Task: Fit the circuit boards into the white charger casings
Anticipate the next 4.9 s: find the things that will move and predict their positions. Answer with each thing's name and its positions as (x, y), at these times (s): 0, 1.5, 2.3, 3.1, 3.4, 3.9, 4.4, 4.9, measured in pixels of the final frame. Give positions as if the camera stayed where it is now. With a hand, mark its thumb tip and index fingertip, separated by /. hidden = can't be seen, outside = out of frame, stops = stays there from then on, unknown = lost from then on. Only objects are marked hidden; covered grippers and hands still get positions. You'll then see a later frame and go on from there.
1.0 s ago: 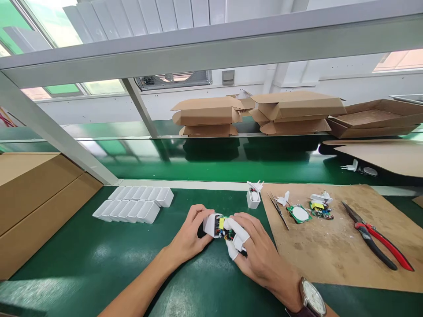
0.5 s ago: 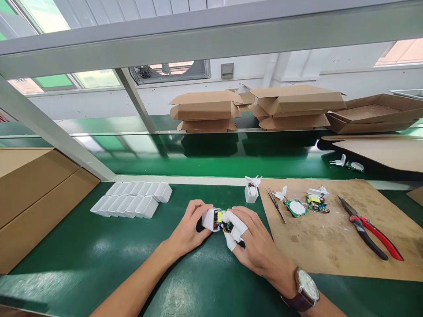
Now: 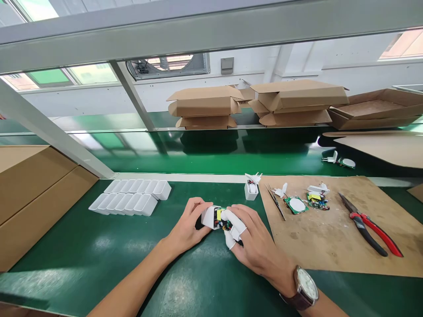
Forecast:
white charger casing: (210, 217) (222, 223) (217, 224) (219, 223) (219, 223) stops
left hand: (207, 220)/(213, 205) (219, 237)/(206, 194) (213, 226)/(213, 205) (216, 226)/(215, 205) (215, 226)/(216, 206) (216, 229)/(211, 201) (224, 239)/(207, 194) (221, 233)/(208, 203)
right hand: (239, 230)/(224, 217) (235, 229)/(221, 229) (232, 231)/(218, 221) (229, 228)/(225, 219) (227, 229)/(225, 221) (230, 230)/(219, 225) (230, 228)/(220, 224) (228, 218)/(219, 218)

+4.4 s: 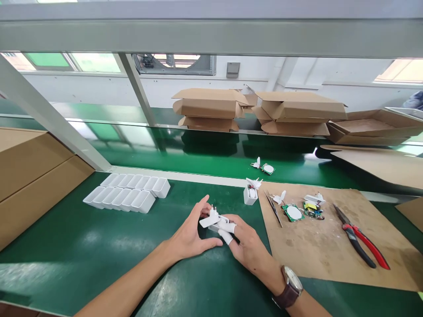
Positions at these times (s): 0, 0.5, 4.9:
white charger casing: (218, 225) (221, 226) (242, 195)
circuit board with plug: (217, 221) hidden (243, 189)
left hand: (220, 242)/(208, 196) (219, 235)/(210, 204) (210, 151)/(201, 138)
right hand: (228, 231)/(218, 227) (227, 221)/(218, 220) (213, 243)/(206, 239)

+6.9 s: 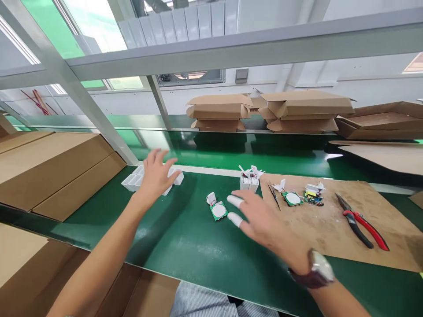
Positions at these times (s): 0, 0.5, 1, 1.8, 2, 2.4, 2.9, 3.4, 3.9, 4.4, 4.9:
white charger casing: (177, 176) (203, 179) (213, 199) (217, 202) (216, 201) (216, 202) (217, 203) (218, 204) (222, 201) (219, 198) (222, 200)
circuit board with plug: (219, 210) (239, 207) (234, 211) (226, 199) (225, 201) (223, 202) (223, 202) (222, 201) (222, 199) (219, 195) (222, 196)
left hand: (181, 169)/(179, 163) (199, 185)/(198, 187) (220, 210)/(217, 196) (220, 214)/(221, 187) (221, 213)/(222, 187) (221, 212)/(222, 187) (222, 213)/(224, 189) (224, 216)/(225, 189) (221, 203)/(219, 182) (223, 207)/(211, 178) (227, 221)/(211, 180)
right hand: (234, 212)/(229, 202) (230, 212)/(229, 207) (240, 221)/(234, 200) (239, 216)/(234, 199) (238, 219)/(231, 202) (237, 220)/(230, 203) (235, 219)/(230, 201) (234, 217)/(228, 198) (235, 210)/(228, 200) (233, 208)/(222, 199) (236, 211)/(225, 207)

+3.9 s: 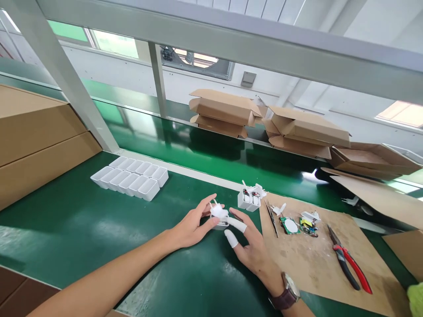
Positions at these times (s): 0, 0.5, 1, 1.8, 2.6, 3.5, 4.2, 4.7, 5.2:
white charger casing: (220, 221) (218, 218) (220, 219) (221, 221) (223, 222) (224, 221) (229, 196) (236, 199) (236, 199)
circuit board with plug: (221, 219) (220, 215) (222, 216) (222, 218) (224, 218) hidden (230, 193) (238, 194) (238, 194)
white charger casing: (160, 176) (160, 176) (160, 176) (160, 176) (160, 176) (160, 176) (160, 176) (160, 176) (199, 196)
left hand: (216, 220)/(216, 193) (218, 225)/(209, 188) (222, 244)/(211, 193) (218, 232)/(213, 195) (221, 245)/(213, 195) (219, 230)/(217, 199) (222, 200)/(220, 180) (192, 188)/(194, 177) (194, 189)/(190, 194)
right hand: (231, 231)/(226, 219) (229, 227)/(221, 218) (231, 231)/(221, 226) (229, 233)/(217, 225) (224, 228)/(219, 219) (232, 220)/(220, 212) (215, 240)/(208, 227) (214, 240)/(204, 233) (227, 229)/(219, 219)

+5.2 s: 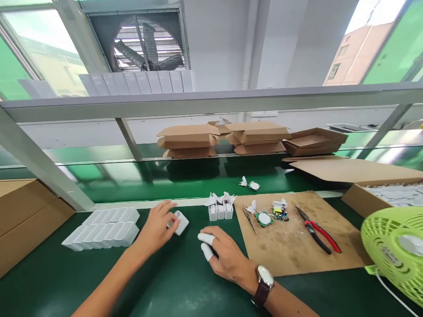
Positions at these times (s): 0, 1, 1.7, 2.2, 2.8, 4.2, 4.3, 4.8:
white charger casing: (179, 223) (194, 240) (187, 235) (190, 239) (188, 240) (197, 247) (197, 242) (200, 242)
circuit board with plug: (254, 186) (255, 175) (198, 245) (199, 240) (192, 237) (197, 244) (195, 239) (198, 237)
left hand: (174, 218)/(172, 225) (192, 251)/(199, 243) (193, 247)/(193, 221) (193, 254)/(195, 227) (193, 248)/(196, 224) (199, 263)/(202, 230) (196, 260)/(200, 227) (199, 258)/(188, 217)
right hand: (208, 244)/(197, 237) (250, 178)/(256, 168) (213, 259)/(201, 233) (219, 248)/(207, 231) (213, 254)/(202, 239) (206, 261)/(202, 235) (207, 257)/(201, 236) (212, 248)/(200, 246)

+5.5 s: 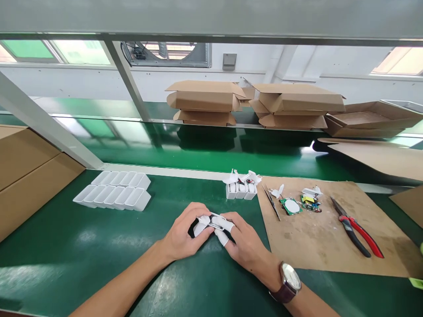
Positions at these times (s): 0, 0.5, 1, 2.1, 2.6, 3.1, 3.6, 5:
white charger casing: (211, 225) (212, 224) (215, 218) (204, 204) (222, 189) stops
circuit board with plug: (213, 222) (213, 222) hidden (203, 203) (222, 184) stops
white charger casing: (139, 199) (139, 199) (139, 199) (139, 199) (139, 199) (136, 199) (202, 207) (207, 210)
circuit board with plug: (291, 206) (291, 206) (291, 206) (291, 206) (291, 206) (291, 206) (278, 203) (227, 229)
left hand: (210, 226)/(212, 214) (210, 226)/(211, 218) (218, 239)/(204, 197) (205, 209)/(199, 189) (214, 195)/(209, 175) (145, 192)/(137, 192) (205, 208)/(201, 207) (212, 225)/(211, 211)
right hand: (225, 229)/(216, 222) (222, 229)/(215, 222) (223, 221)/(219, 211) (219, 228)/(212, 216) (214, 237)/(202, 225) (211, 242)/(199, 232) (272, 203)/(266, 188) (236, 239)/(224, 214)

